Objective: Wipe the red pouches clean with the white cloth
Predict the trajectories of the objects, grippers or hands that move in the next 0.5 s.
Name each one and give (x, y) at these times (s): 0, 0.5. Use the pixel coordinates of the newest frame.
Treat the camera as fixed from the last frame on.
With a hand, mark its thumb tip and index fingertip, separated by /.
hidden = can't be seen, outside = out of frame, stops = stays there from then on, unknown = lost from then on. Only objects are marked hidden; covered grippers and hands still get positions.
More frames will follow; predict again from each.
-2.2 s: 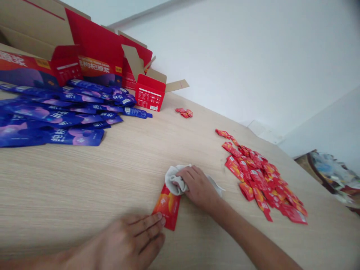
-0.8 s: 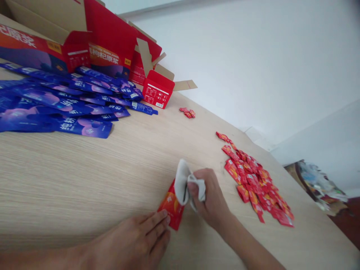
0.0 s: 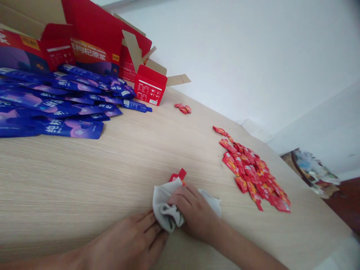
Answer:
white cloth: (169, 205) (183, 184)
red pouch: (178, 179) (169, 203)
right hand: (173, 207)/(169, 205) (185, 185)/(182, 182)

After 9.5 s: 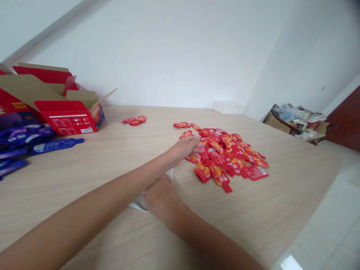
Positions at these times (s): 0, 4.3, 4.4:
white cloth: (141, 202) (77, 244) (88, 211)
red pouch: hidden outside (74, 264)
left hand: (203, 136)/(204, 140) outside outside
right hand: (142, 184)/(138, 175) (81, 240)/(74, 230) (91, 211)/(84, 203)

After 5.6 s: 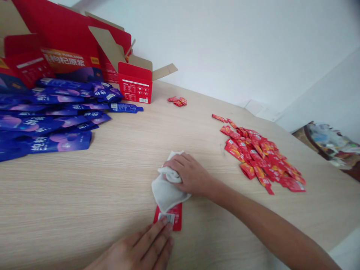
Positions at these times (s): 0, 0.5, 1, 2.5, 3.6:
white cloth: (168, 187) (165, 222) (167, 221) (196, 167) (202, 171)
right hand: (168, 178)/(165, 169) (163, 221)/(157, 207) (171, 205)/(163, 191) (202, 159)/(202, 153) (206, 162)/(205, 156)

